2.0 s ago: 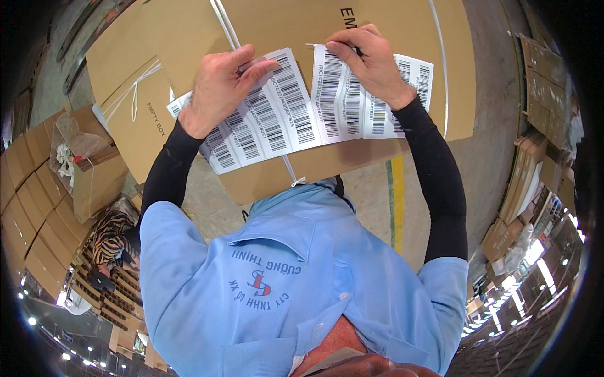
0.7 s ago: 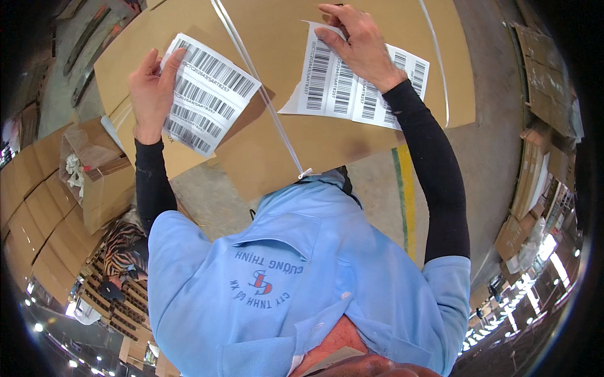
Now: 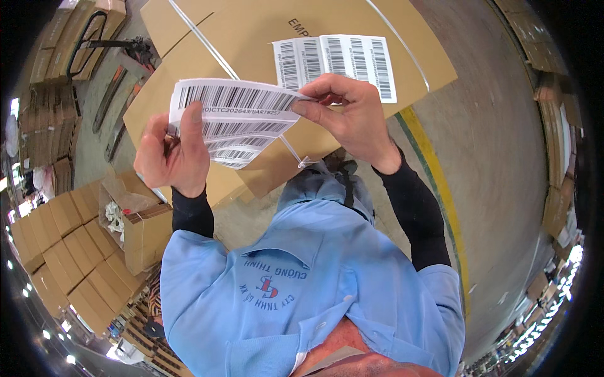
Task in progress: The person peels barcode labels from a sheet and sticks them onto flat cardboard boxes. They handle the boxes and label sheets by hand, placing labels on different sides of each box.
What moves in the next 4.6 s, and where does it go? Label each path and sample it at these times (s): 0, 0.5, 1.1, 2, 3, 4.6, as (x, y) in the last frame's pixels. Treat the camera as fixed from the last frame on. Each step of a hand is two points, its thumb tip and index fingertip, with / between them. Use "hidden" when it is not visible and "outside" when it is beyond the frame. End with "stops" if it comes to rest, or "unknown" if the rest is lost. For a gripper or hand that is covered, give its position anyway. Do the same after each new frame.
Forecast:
long strip of barcode labels: (234, 121) (343, 331) (345, 368) outside outside outside
left hand: (193, 97)/(178, 121) (267, 365)/(341, 373) (367, 370)/(370, 365) outside outside outside
right hand: (298, 109)/(299, 100) (390, 264)/(403, 278) (363, 367)/(364, 374) outside outside outside

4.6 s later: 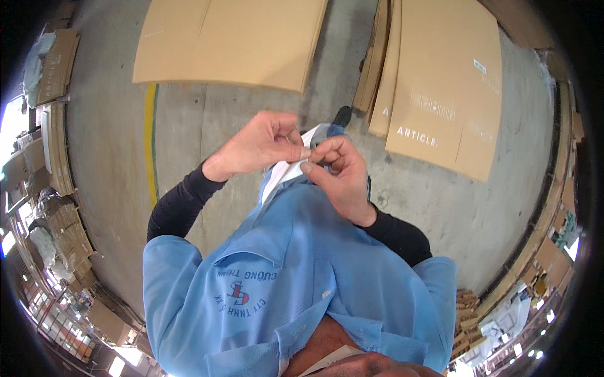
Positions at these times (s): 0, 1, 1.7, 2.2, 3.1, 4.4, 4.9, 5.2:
long strip of barcode labels: (285, 172) outside outside outside outside hidden hidden hidden
large flat cardboard box: (231, 38) (231, 38) (231, 38) outside outside hidden outside outside
left hand: (304, 156)/(292, 150) outside outside (302, 25)/(307, 33) (260, 9)/(257, 10) unknown
right hand: (305, 167)/(317, 153) outside outside unknown

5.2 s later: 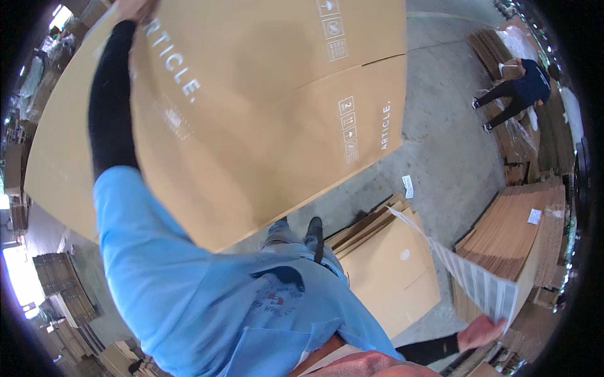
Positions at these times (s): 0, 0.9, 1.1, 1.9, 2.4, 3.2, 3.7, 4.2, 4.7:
long strip of barcode labels: (467, 276) (419, 241) (376, 273) (383, 306) (369, 320) (347, 299) (332, 295) (343, 295) (263, 253)
large flat cardboard box: (241, 108) (240, 202) stops
single barcode label: hidden (433, 269) (365, 334) (387, 373) outside outside outside (346, 366) (426, 249)
left hand: outside (325, 269)/(317, 236) (329, 336)/(311, 326) outside outside outside outside (330, 364)/(327, 366) (192, 280)/(185, 279)
right hand: (504, 323)/(509, 307) (461, 291)/(460, 282) (410, 341)/(408, 333) (420, 357)/(415, 348) (399, 373)/(417, 370) outside outside (360, 367)/(357, 363) (467, 261)/(454, 234)

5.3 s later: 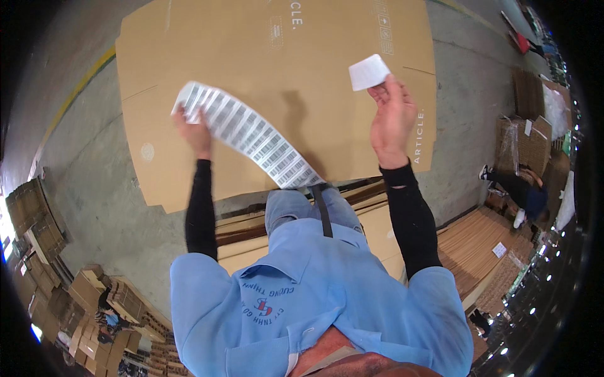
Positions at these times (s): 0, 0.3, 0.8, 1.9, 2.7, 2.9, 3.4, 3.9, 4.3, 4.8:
long strip of barcode labels: (247, 132) (249, 107) stops
single barcode label: (369, 73) (270, 94) (272, 93) (281, 54) (272, 27) (273, 27) (275, 28) (277, 32) stops
left hand: (202, 111)/(184, 108) (266, 133)/(271, 119) (269, 119)/(263, 116) (264, 42)/(253, 40) (267, 13)/(257, 2) (269, 12)/(262, 6) (271, 13)/(266, 8) (268, 38)/(265, 33) (269, 47)/(264, 40) (291, 83)/(287, 69)
right hand: (389, 80)/(381, 74) (284, 124)/(283, 117) (292, 141)/(296, 109) (290, 75)/(288, 81) (271, 41)/(269, 48) (271, 41)/(270, 47) (273, 42)/(272, 48) (273, 43)/(272, 49) (276, 53)/(275, 60) (321, 77)/(323, 73)

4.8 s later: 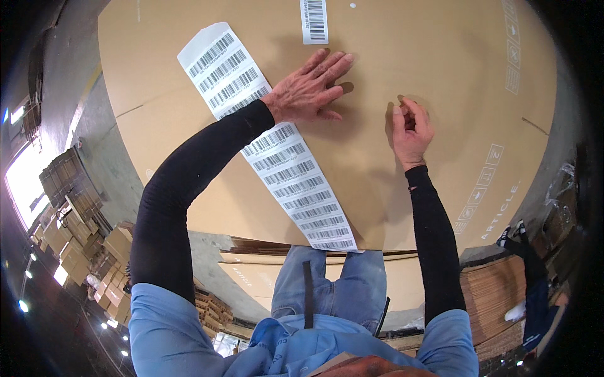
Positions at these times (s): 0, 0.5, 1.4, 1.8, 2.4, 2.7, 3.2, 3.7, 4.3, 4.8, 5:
long strip of barcode labels: (269, 146) (269, 146) (286, 155) (292, 160) (324, 133) (325, 140) (318, 170) (352, 187) (380, 204) outside hidden
large flat cardboard box: (326, 104) (326, 104) (326, 104) (326, 104) (268, 121) (267, 144) (264, 199) (219, 206) (126, 222) (43, 195) (39, 212)
single barcode label: (314, 17) (314, 17) (314, 17) (314, 17) (314, 17) (314, 17) (303, 16) (209, 53) (161, 28) hidden hidden
left hand: (343, 110)/(340, 80) (338, 13)/outside (302, 188)/(278, 189) (331, 211)/(323, 206) (292, 201)/(287, 202) (292, 212)/(288, 211) (289, 248)/(292, 238) (252, 248)/(257, 239) (111, 219)/(117, 211) unknown
right hand: (399, 107)/(404, 99) (388, 110)/(398, 105) (373, 224)/(389, 208) (338, 212)/(365, 194) (355, 186)/(390, 173) (373, 208)/(402, 192) (365, 234)/(386, 214) (380, 261)/(389, 251) (451, 244)/(445, 202) unknown

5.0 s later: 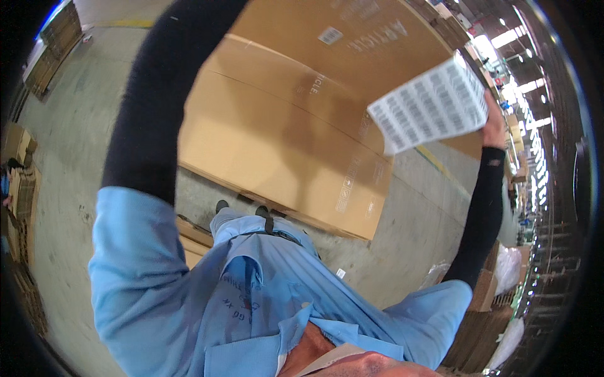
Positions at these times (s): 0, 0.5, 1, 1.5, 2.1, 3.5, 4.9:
long strip of barcode labels: (432, 106) outside (138, 84) (116, 222) (133, 170) (199, 69) (185, 10)
large flat cardboard box: (363, 47) (210, 17) (75, 300) (188, 313) (191, 238) (82, 178) (82, 178)
single barcode label: hidden hidden hidden (180, 345) (190, 298) hidden hidden
right hand: (483, 91)/(472, 87) outside (152, 44)/(144, 61) (111, 198)/(112, 201) (150, 135)/(151, 138) (231, 113)/(231, 112) (191, 28)/(193, 25)

